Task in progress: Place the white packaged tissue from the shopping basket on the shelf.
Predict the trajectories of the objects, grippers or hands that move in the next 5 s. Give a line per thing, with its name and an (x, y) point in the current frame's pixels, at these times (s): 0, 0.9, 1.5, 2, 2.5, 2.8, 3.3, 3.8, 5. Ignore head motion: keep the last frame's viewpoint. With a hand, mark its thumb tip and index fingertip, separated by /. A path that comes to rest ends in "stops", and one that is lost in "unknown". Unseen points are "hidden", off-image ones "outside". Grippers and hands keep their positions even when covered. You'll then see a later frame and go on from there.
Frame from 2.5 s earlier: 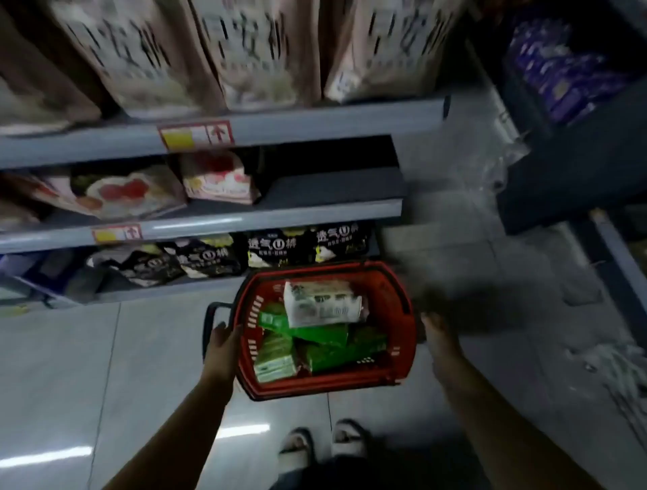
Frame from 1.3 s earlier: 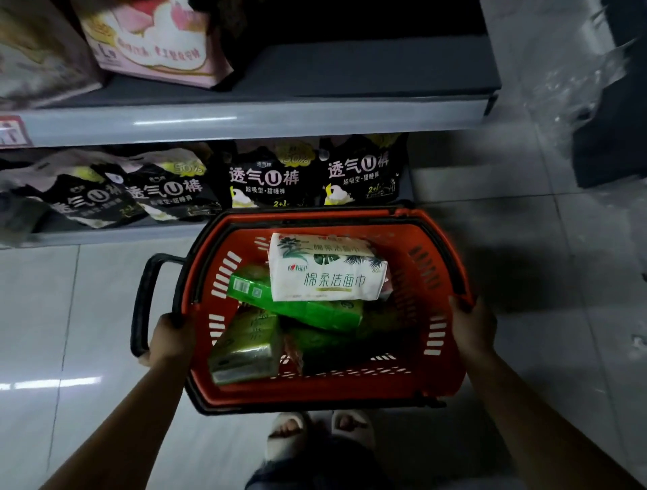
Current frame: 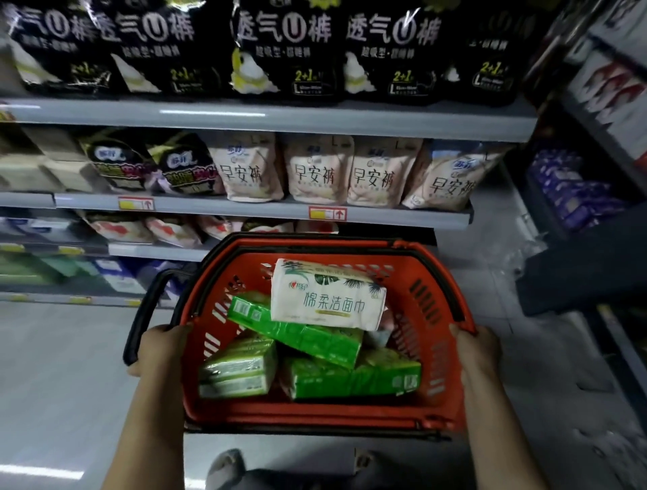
red shopping basket: (326, 335) (97, 313) outside outside outside outside outside outside outside
white leaf-print tissue pack: (328, 295) (328, 295) (328, 295) (328, 295) (328, 295) (328, 295) (328, 295) (328, 295) outside
left hand: (195, 323)/(187, 330) outside outside outside outside outside outside outside outside
right hand: (448, 325)/(452, 329) (227, 297)/(233, 301) (45, 286)/(56, 291) outside outside outside outside outside outside

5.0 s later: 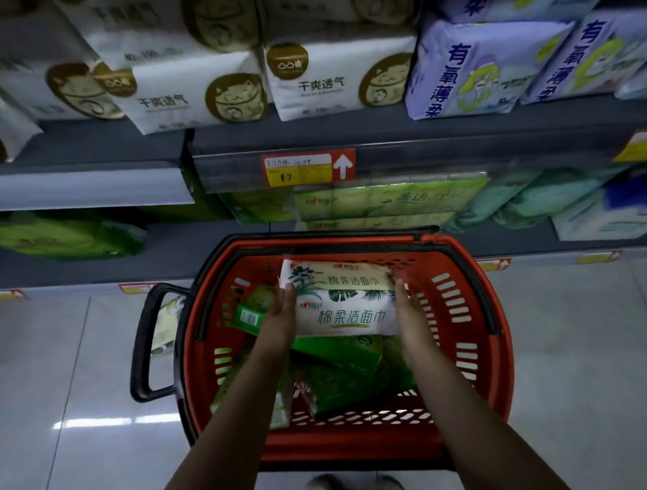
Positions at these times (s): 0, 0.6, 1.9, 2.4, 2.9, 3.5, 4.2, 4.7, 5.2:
white leaf-print tissue pack: (340, 298) (310, 278) hidden hidden hidden hidden hidden hidden hidden
left hand: (291, 282)/(304, 293) (87, 246)/(144, 246) unknown
right hand: (397, 276)/(396, 290) (482, 270)/(476, 251) unknown

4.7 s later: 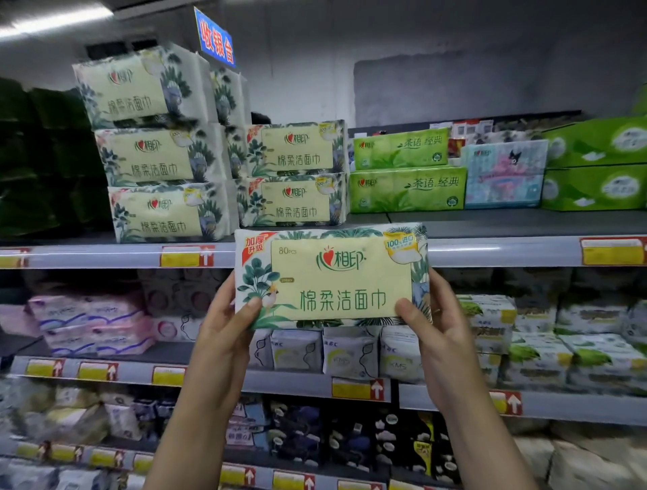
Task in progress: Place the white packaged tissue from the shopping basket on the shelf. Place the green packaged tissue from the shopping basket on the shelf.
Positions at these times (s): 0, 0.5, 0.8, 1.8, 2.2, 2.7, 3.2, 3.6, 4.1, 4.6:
white leaf-print tissue pack: (332, 276) (315, 220) (303, 194) (283, 198) (283, 204) (278, 207) stops
left hand: (269, 305)/(257, 267) (259, 243)/(247, 229) (255, 219)/(252, 206) (239, 216)/(224, 200) (238, 223)/(226, 208) (231, 223)/(231, 216) (232, 222)/(223, 212) (237, 217)/(229, 219) (279, 266)/(273, 257) (349, 395)/(346, 387)
right hand: (402, 307)/(411, 261) (373, 244)/(388, 208) (352, 213)/(372, 181) (318, 210)/(335, 182) (314, 218)/(336, 192) (356, 180)/(353, 189) (365, 201)/(369, 185) (442, 238)/(433, 241) (514, 305)/(504, 306) (548, 424)/(543, 428)

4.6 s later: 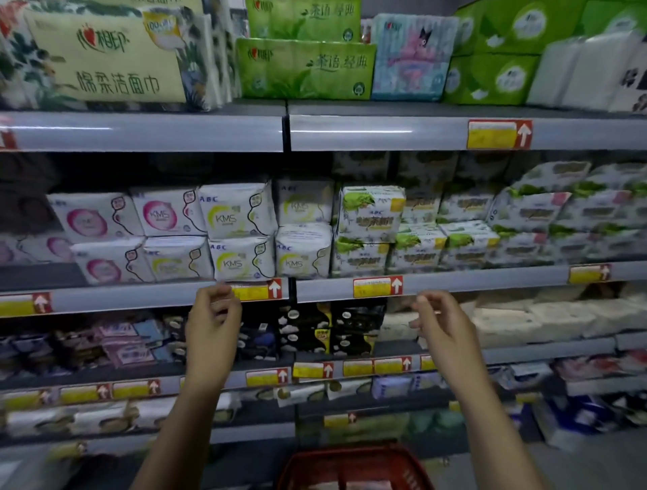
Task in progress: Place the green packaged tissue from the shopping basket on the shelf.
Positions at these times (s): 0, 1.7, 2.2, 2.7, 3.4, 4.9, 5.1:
long green tissue pack: hidden outside outside outside (351, 444) (396, 327) (396, 330)
left hand: (236, 296)/(233, 288) outside outside outside (303, 454)/(304, 455) (308, 341)/(294, 323) (306, 348)/(289, 320)
right hand: (417, 295)/(413, 299) outside outside outside (402, 445)/(405, 444) (499, 332)/(499, 322) (513, 340)/(496, 321)

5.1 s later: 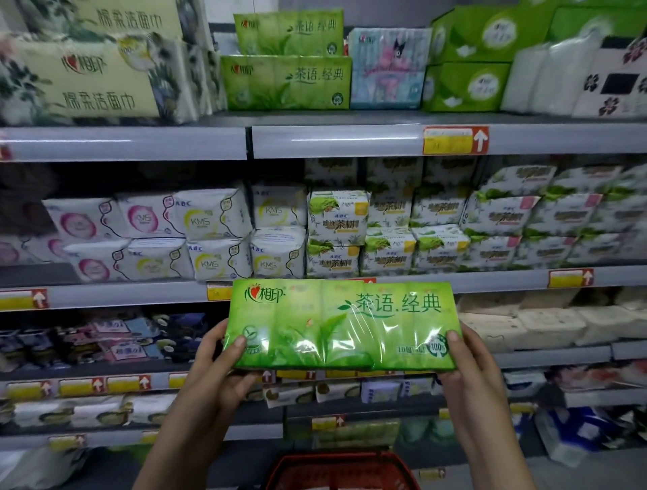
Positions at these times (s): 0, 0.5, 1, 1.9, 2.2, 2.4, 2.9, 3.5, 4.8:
long green tissue pack: (342, 324) (328, 307) (282, 259) (318, 94) (320, 48) (314, 37) (307, 31) (284, 73) (281, 79)
left hand: (250, 338)/(247, 314) (239, 321)/(235, 295) (172, 286)/(175, 271) (202, 113)/(202, 105) (214, 63)/(211, 52) (219, 53)/(199, 52) (239, 57)/(230, 35) (247, 94)/(227, 80) (238, 86)/(231, 89)
right hand: (443, 334)/(441, 318) (436, 330)/(429, 298) (383, 276)/(396, 239) (428, 94)/(436, 77) (415, 55)/(422, 34) (394, 49)/(412, 21) (371, 49)/(374, 36) (352, 91)/(340, 73) (350, 89)/(361, 75)

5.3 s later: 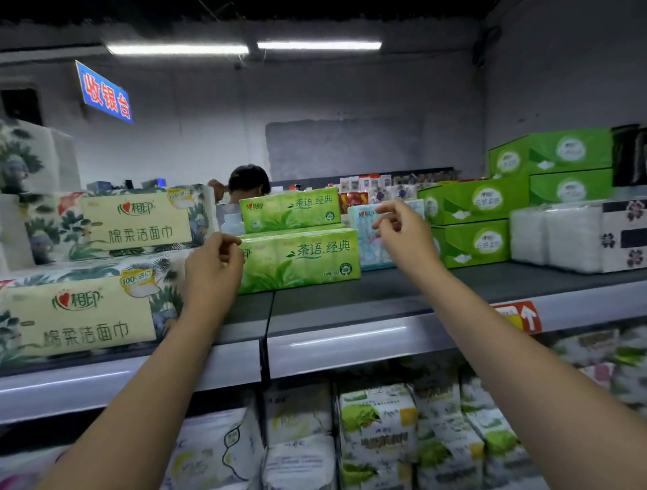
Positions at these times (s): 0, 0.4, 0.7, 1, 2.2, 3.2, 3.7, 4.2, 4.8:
left hand: (233, 243)/(239, 240) (226, 293)/(244, 281) (244, 417)/(263, 402) (282, 471)/(295, 456) outside outside outside outside outside
right hand: (385, 220)/(373, 214) (445, 289)/(437, 281) (455, 412)/(448, 401) (468, 437)/(460, 430) outside outside outside outside outside

